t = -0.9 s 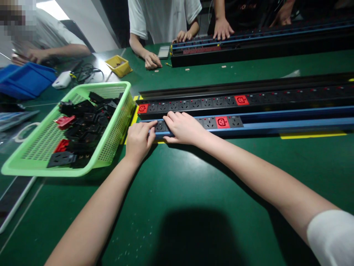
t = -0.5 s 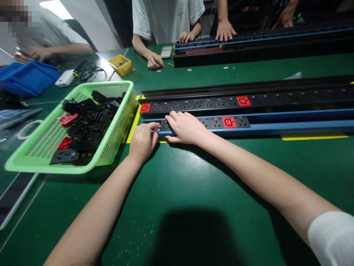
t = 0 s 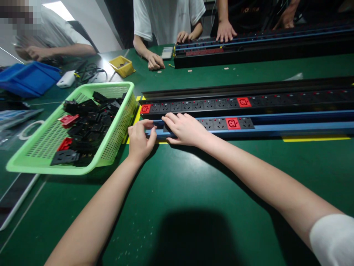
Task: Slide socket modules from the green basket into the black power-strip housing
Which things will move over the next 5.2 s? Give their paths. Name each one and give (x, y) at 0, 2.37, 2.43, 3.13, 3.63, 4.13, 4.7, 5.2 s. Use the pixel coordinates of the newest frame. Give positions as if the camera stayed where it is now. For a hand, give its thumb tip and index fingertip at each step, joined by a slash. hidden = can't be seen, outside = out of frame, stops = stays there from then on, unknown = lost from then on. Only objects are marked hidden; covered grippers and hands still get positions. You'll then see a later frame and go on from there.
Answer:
black socket module: hidden hidden hidden hidden (79, 108) (80, 108) (80, 114) (130, 130)
left hand: (154, 130)/(152, 124) (70, 118)/(41, 115) (48, 120)/(18, 121) unknown
right hand: (168, 137)/(164, 120) (169, 138)/(166, 128) stops

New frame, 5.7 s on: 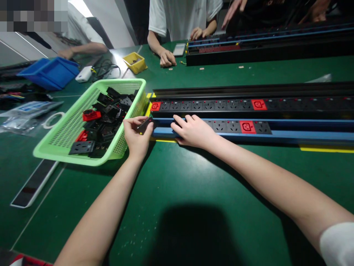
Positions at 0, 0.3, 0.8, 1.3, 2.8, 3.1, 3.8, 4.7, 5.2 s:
black socket module: (144, 126) (143, 126) (147, 125) hidden (147, 125) (148, 124) (148, 125) (151, 124) (152, 123)
left hand: (152, 125)/(141, 124) (149, 124)/(144, 119) (142, 123)/(145, 116) unknown
right hand: (179, 137)/(174, 126) (179, 136)/(175, 126) (178, 136)/(174, 126) (178, 136)/(174, 126) (178, 137)/(174, 125) (178, 137)/(174, 125) (178, 137)/(174, 126) (178, 137)/(174, 126) (177, 137)/(176, 116)

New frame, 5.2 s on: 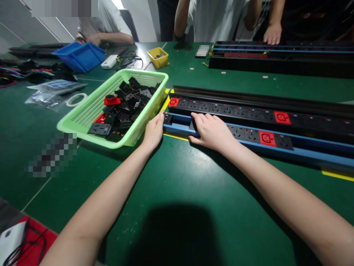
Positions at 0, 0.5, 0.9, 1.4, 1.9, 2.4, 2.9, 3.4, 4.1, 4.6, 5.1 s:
black socket module: (168, 118) (168, 118) (171, 120) (174, 121) (186, 123) (185, 123) (186, 123) (191, 124) stops
row of black and red socket modules: (244, 134) (244, 134) (244, 134) (244, 134) (244, 134) (244, 134) (245, 134) (254, 136) stops
left hand: (163, 114)/(167, 111) (167, 118)/(166, 110) (170, 119)/(169, 114) (174, 119)/(165, 125) (183, 129)/(179, 120) (183, 134)/(182, 118) (184, 134)/(182, 115) (185, 135)/(184, 120) (181, 132)/(179, 114) (144, 105)/(145, 100) (127, 123)/(123, 119)

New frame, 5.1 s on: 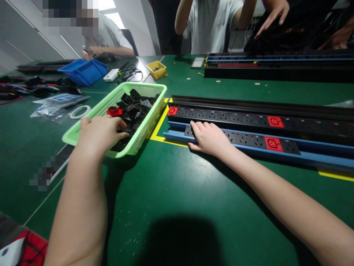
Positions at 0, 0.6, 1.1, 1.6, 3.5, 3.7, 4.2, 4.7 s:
black socket module: hidden (119, 133) (123, 129) (129, 105) hidden (161, 124) (161, 125) (160, 127)
left hand: (129, 132)/(125, 129) (124, 139)/(124, 131) (129, 132)/(124, 128) (130, 110)/(127, 103) unknown

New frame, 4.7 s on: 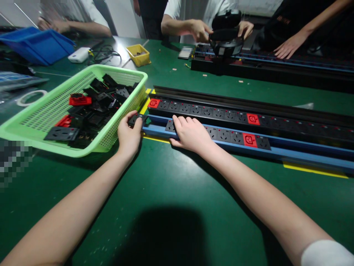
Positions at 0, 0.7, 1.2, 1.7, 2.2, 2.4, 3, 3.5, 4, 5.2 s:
left hand: (140, 118)/(137, 112) (142, 118)/(138, 111) (143, 118)/(138, 111) (145, 118)/(141, 112) (146, 119)/(143, 114) stops

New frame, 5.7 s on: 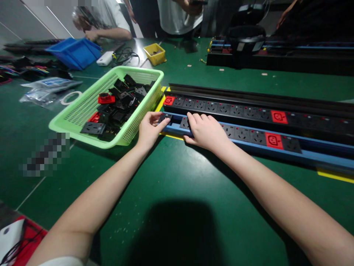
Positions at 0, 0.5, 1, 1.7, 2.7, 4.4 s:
black socket module: (165, 118) (175, 122) (175, 122) (180, 122) (189, 123) hidden
row of black and red socket modules: (249, 135) (249, 135) (249, 136) (256, 137) (259, 137) (266, 139)
left hand: (169, 120)/(162, 115) (174, 124)/(171, 117) (179, 133)/(174, 116) (178, 134)/(173, 116) (163, 119)/(163, 113) (133, 120)/(128, 120)
right hand: (186, 135)/(189, 114) (186, 135)/(189, 114) (185, 136)/(189, 114) (185, 135)/(189, 114) (185, 136)/(174, 122) (187, 134)/(181, 125)

